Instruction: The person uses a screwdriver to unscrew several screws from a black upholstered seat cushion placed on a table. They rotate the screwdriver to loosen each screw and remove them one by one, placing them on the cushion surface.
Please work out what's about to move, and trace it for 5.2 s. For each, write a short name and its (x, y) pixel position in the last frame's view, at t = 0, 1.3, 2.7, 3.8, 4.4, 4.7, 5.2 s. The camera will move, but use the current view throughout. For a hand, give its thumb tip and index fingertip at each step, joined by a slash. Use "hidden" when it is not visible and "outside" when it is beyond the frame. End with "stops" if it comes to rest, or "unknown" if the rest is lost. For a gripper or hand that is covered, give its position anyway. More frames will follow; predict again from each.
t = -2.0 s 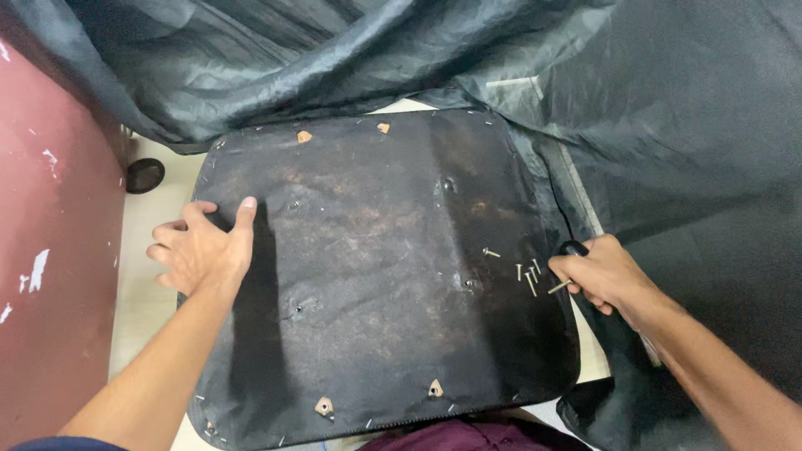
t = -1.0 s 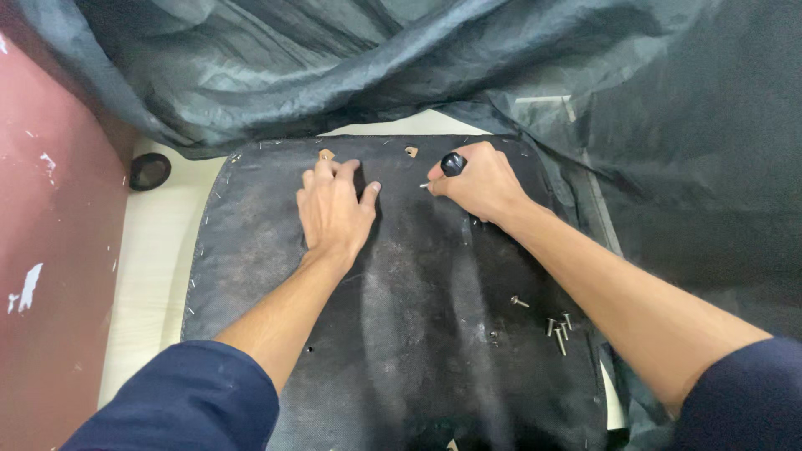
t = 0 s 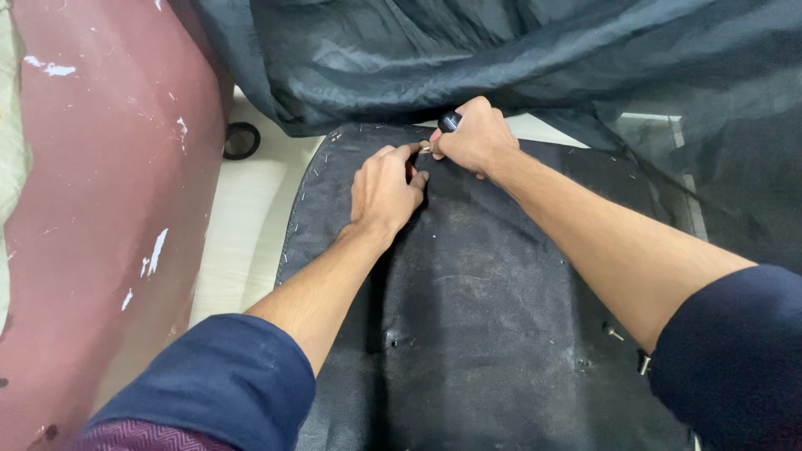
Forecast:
black-handled screwdriver: (450, 123) (436, 128) (428, 136) (436, 129) (435, 136) (433, 130) (436, 121)
right hand: (434, 144)/(439, 146) (422, 141)/(437, 122) (421, 145)/(436, 140) (416, 140)/(425, 124) (422, 145)/(437, 142) (425, 141)/(424, 133) (420, 135)/(433, 133)

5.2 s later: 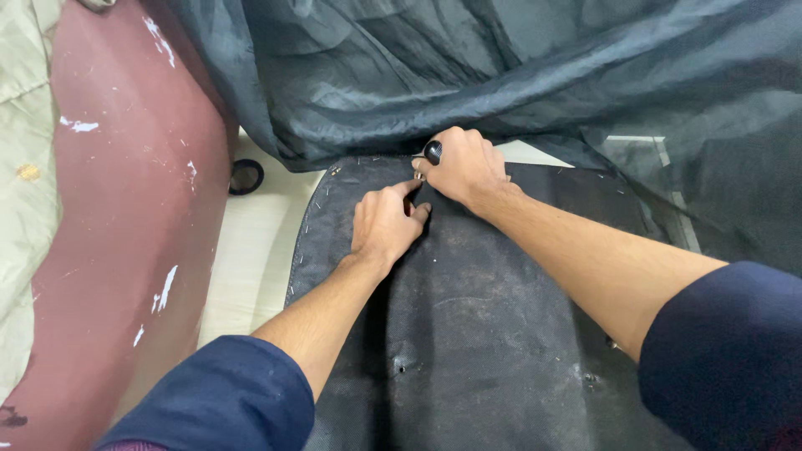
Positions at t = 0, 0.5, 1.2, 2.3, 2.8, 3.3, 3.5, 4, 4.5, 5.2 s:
right hand: (419, 166)/(431, 163) (415, 173)/(433, 165) (416, 171)/(431, 166) (420, 182)/(433, 169) (424, 179)/(434, 157) (424, 177)/(437, 156) (425, 176)/(439, 153) (426, 172)/(441, 153) (428, 175)/(440, 160) (421, 178)/(436, 155)

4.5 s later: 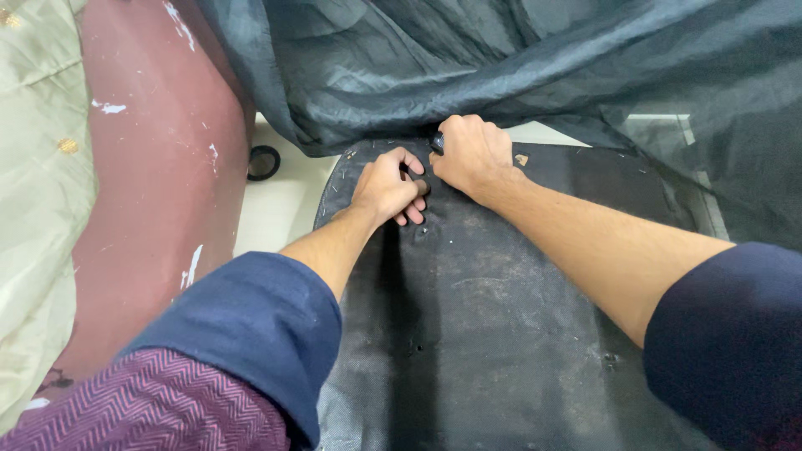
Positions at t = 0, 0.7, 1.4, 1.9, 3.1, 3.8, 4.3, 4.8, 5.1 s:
black-handled screwdriver: (437, 143) (443, 147) (445, 209) (444, 211) stops
left hand: (422, 188)/(417, 173) (425, 183)/(414, 164) (433, 168)/(420, 162) (428, 170)/(431, 149) (415, 173)/(413, 139) (430, 165)/(427, 161) (433, 168)/(423, 159) (432, 169)/(422, 155) (422, 166)/(432, 163)
right hand: (436, 158)/(447, 144) (429, 161)/(443, 138) (433, 237)/(445, 192) stops

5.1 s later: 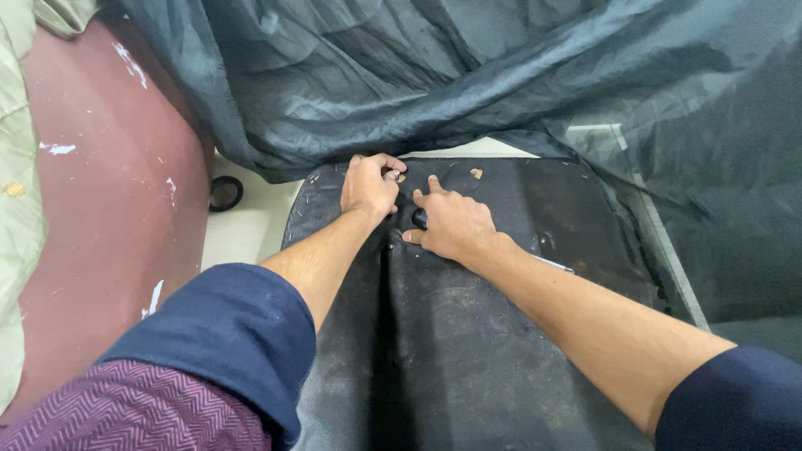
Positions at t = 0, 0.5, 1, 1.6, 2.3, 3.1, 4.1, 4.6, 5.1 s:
left hand: (393, 172)/(402, 169) (396, 171)/(396, 168) (397, 170)/(397, 168) (398, 173)/(395, 169) (392, 175)/(400, 177) (390, 179)/(394, 169) (395, 179)/(388, 175) (397, 181)/(382, 170) (388, 182)/(398, 174)

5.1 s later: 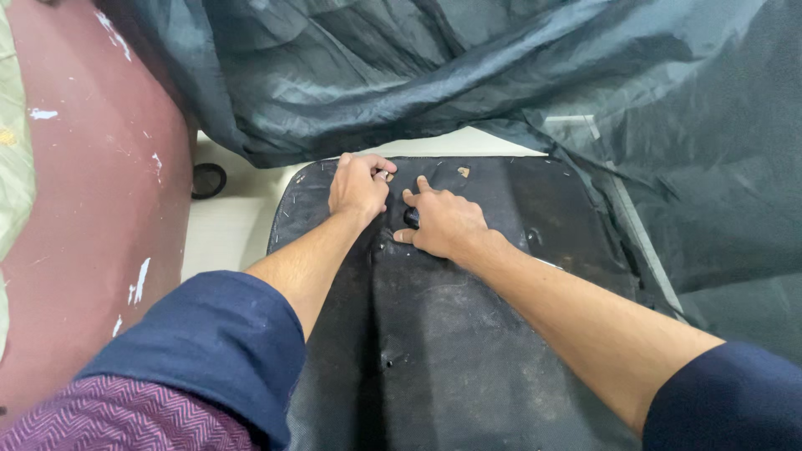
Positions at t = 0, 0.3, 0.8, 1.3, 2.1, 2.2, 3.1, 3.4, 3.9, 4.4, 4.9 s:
black-handled screwdriver: (411, 217) (409, 217) (409, 216) (410, 217) (409, 216) (409, 217) (409, 215) (411, 217) (446, 117) (450, 71) (448, 71)
silver metal screw: (382, 174) (387, 173) (389, 172) (388, 175) (387, 173) (387, 174) (387, 172) (386, 173) (399, 157) (413, 144) (412, 144)
left hand: (384, 173)/(393, 165) (401, 175)/(382, 169) (391, 178)/(390, 164) (394, 175)/(382, 169) (392, 176)/(382, 164) (392, 174)/(381, 168) (393, 175)/(395, 171) (393, 176)/(388, 168) (403, 183)/(388, 144) (410, 184)/(394, 135) (410, 186)/(400, 137)
right hand: (399, 240)/(407, 194) (401, 241)/(409, 194) (407, 253)/(424, 217) (406, 254)/(417, 207) (405, 253)/(419, 214) (405, 253)/(417, 209) (406, 252)/(415, 206) (416, 256)/(417, 200) (429, 122)/(430, 85) (441, 61)/outside (437, 62)/(475, 4)

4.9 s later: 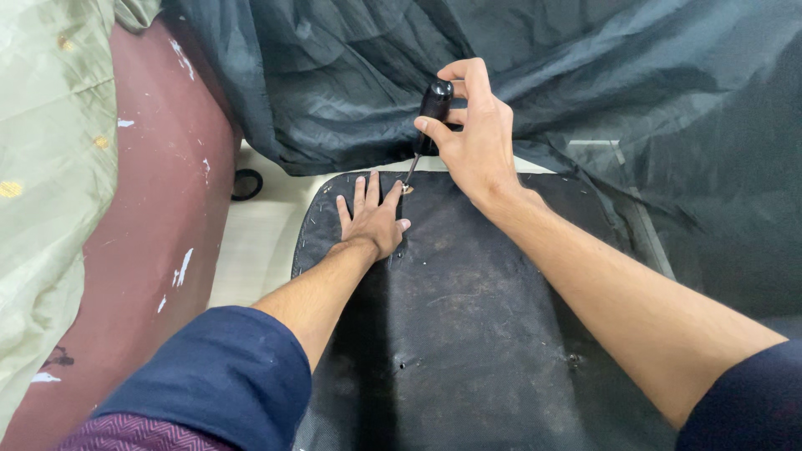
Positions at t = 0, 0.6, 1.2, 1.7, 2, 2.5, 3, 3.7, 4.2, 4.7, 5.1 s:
black-handled screwdriver: (427, 128) (425, 129) (415, 137) (414, 142) (411, 139) (417, 138) (410, 141) (417, 136) (416, 137) (409, 143) (419, 142)
right hand: (418, 121)/(446, 76) (431, 111)/(437, 80) (418, 124)/(423, 93) (406, 126)/(428, 102) (411, 111)/(420, 97) (426, 123)/(424, 93) (408, 126)/(405, 92) (420, 116)/(426, 91) (418, 114)/(419, 88) (411, 126)/(410, 93) (419, 126)/(423, 98)

